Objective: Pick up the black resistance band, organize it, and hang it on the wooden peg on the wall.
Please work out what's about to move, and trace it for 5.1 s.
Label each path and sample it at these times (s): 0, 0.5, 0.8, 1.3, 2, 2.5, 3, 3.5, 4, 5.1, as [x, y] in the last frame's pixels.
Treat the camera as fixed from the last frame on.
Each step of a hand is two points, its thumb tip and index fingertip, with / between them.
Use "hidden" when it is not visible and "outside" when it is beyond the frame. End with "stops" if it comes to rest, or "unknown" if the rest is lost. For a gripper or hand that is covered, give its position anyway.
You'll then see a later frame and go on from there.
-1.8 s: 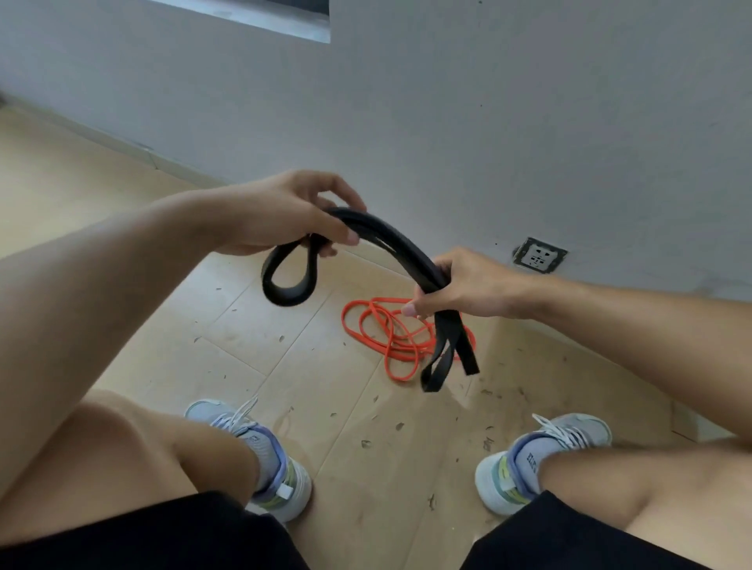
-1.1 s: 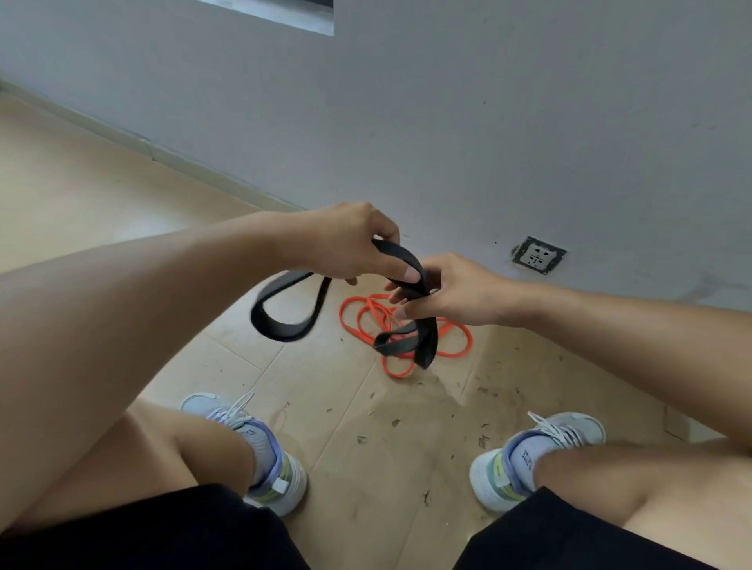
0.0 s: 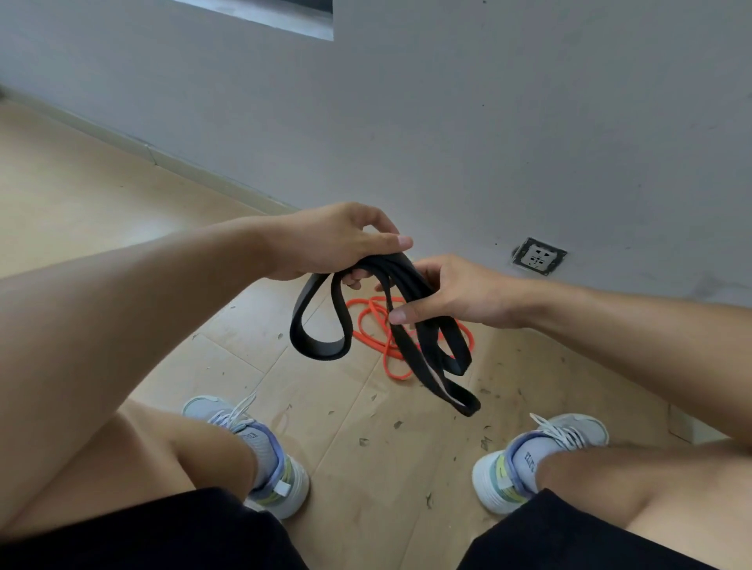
black resistance band: [382, 264] [358, 235] [367, 222] [387, 183] [324, 189] [300, 202] [302, 237] [317, 259] [317, 251] [337, 236]
left hand: [412, 238]/[400, 250] [373, 203]/[369, 211] [376, 182]/[374, 188] [387, 144]/[394, 151] [303, 131]/[304, 136] [278, 150]/[275, 157] [272, 194]/[268, 204] [304, 227]/[299, 243] [303, 212]/[300, 229] [359, 205]/[344, 229]
right hand: [390, 320]/[392, 305] [426, 350]/[420, 329] [413, 329]/[401, 319] [407, 343]/[393, 338] [409, 343]/[392, 348] [426, 337]/[420, 332] [476, 219]/[468, 221] [482, 218]/[469, 223] [466, 297]/[462, 288] [455, 353]/[434, 338]

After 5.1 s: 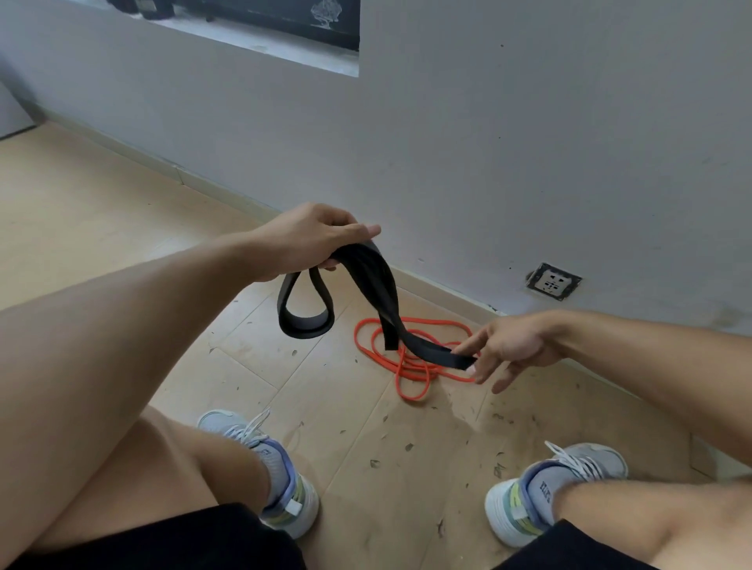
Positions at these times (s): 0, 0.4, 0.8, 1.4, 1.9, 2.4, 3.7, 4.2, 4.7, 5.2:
black resistance band: [358, 259] [366, 265] [379, 264] [381, 266] [385, 265] [389, 275] [394, 264] [382, 295] [392, 282] [418, 297]
left hand: [382, 231]/[367, 253] [374, 302]/[386, 275] [389, 300]/[399, 274] [397, 292]/[389, 280] [403, 290]/[398, 278] [402, 300]/[396, 283] [390, 266]/[379, 267] [360, 307]/[357, 292] [387, 283]/[371, 286] [427, 318]/[403, 312]
right hand: [470, 376]/[449, 360] [414, 344]/[406, 293] [390, 329]/[388, 305] [396, 330]/[400, 313] [399, 325]/[403, 304] [395, 334]/[397, 310] [423, 357]/[428, 344] [421, 336]/[423, 350] [425, 359]/[427, 353] [441, 351]/[426, 321]

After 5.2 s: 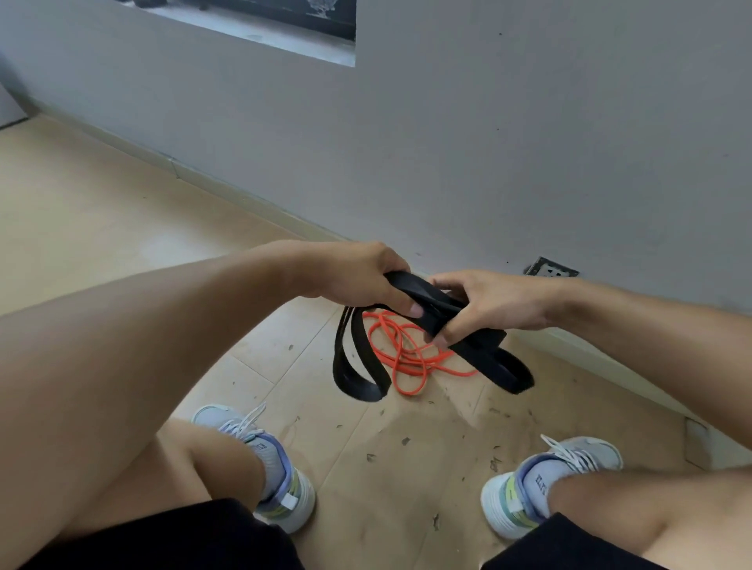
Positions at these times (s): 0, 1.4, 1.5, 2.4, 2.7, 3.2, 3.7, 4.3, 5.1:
black resistance band: [414, 289] [424, 312] [432, 324] [422, 322] [442, 323] [451, 337] [442, 300] [479, 326] [458, 254]
left hand: [423, 310]/[398, 304] [439, 267]/[443, 270] [441, 274]/[442, 277] [429, 242]/[432, 240] [409, 201]/[411, 205] [401, 191]/[391, 203] [356, 150]/[342, 165] [380, 292]/[381, 269] [427, 220]/[393, 226]
right hand: [437, 344]/[422, 314] [459, 213]/[457, 178] [458, 214]/[450, 186] [433, 248]/[436, 209] [411, 285]/[418, 279] [406, 267]/[425, 268] [410, 315]/[426, 316] [418, 283]/[420, 278] [445, 308]/[458, 304]

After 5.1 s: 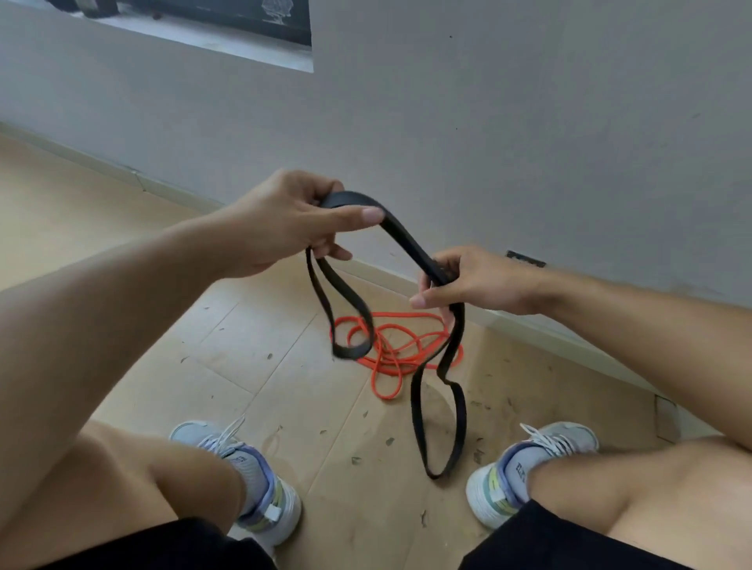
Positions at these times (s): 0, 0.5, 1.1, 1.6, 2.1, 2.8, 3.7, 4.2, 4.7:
black resistance band: [417, 253] [406, 242] [396, 193] [383, 161] [389, 274] [394, 270] [395, 285] [375, 263] [383, 253]
left hand: [380, 221]/[350, 229] [426, 276]/[397, 275] [384, 178]/[371, 204] [371, 153]/[368, 175] [412, 143]/[386, 186] [336, 168]/[319, 182] [401, 320]/[385, 280] [355, 283]/[336, 273] [396, 274]/[372, 270]
right hand: [411, 306]/[424, 301] [397, 269]/[405, 231] [421, 310]/[430, 307] [383, 292]/[376, 279] [357, 300]/[410, 298] [384, 304]/[392, 304] [385, 311]/[383, 301] [396, 307]/[403, 300] [402, 314]/[399, 285]

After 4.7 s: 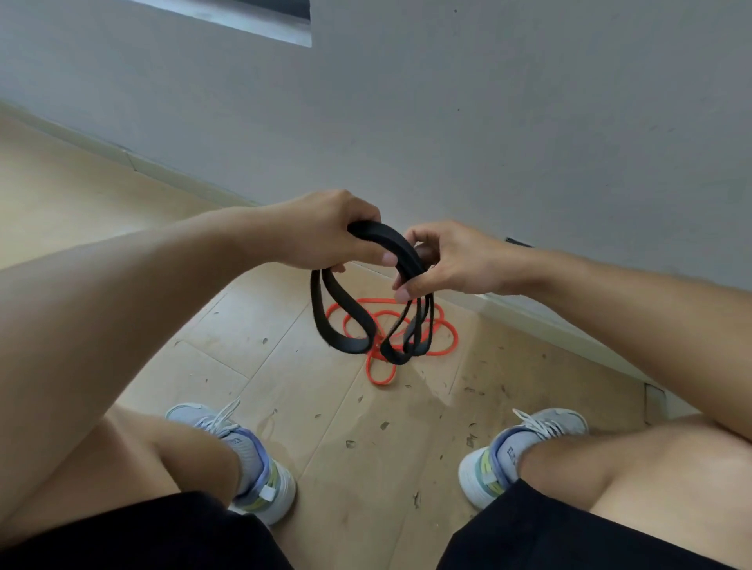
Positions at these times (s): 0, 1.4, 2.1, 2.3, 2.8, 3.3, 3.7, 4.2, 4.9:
black resistance band: [382, 235] [380, 194] [415, 154] [465, 102] hidden hidden hidden hidden hidden
left hand: [395, 256]/[371, 252] [382, 217]/[372, 207] [404, 179]/[397, 163] [430, 142]/[425, 123] unknown
right hand: [400, 297]/[397, 269] [403, 238]/[398, 215] [425, 194]/[430, 168] [459, 154]/[460, 124] unknown

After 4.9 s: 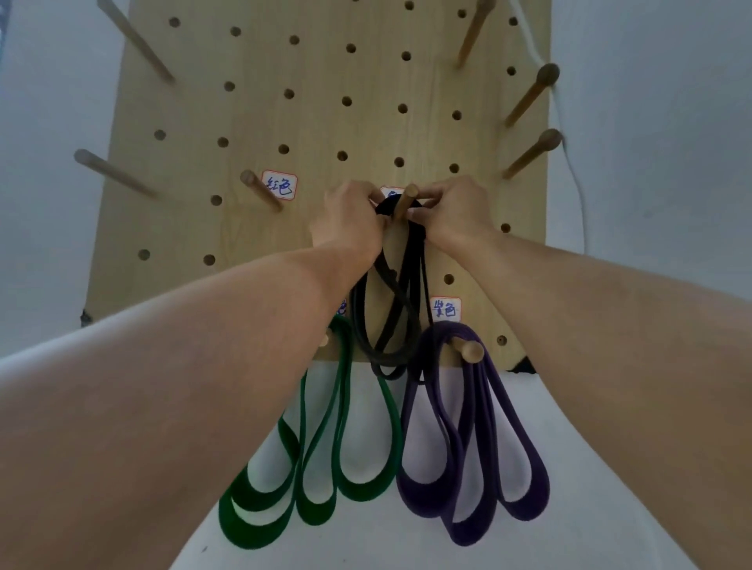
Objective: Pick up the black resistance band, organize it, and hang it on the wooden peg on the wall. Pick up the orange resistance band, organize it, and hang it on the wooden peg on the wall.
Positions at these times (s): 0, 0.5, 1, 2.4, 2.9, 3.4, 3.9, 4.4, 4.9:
black resistance band: [397, 217] [397, 237] [398, 240] [400, 249] [403, 265] hidden hidden hidden hidden
left hand: [381, 214]/[384, 197] [364, 258]/[372, 256] [371, 254]/[374, 263] [366, 294]/[363, 297] [304, 396]/[315, 377] outside unknown
right hand: [408, 209]/[403, 189] [399, 241]/[412, 234] [412, 245]/[413, 231] [414, 279]/[425, 278] [346, 383]/[334, 369] outside unknown

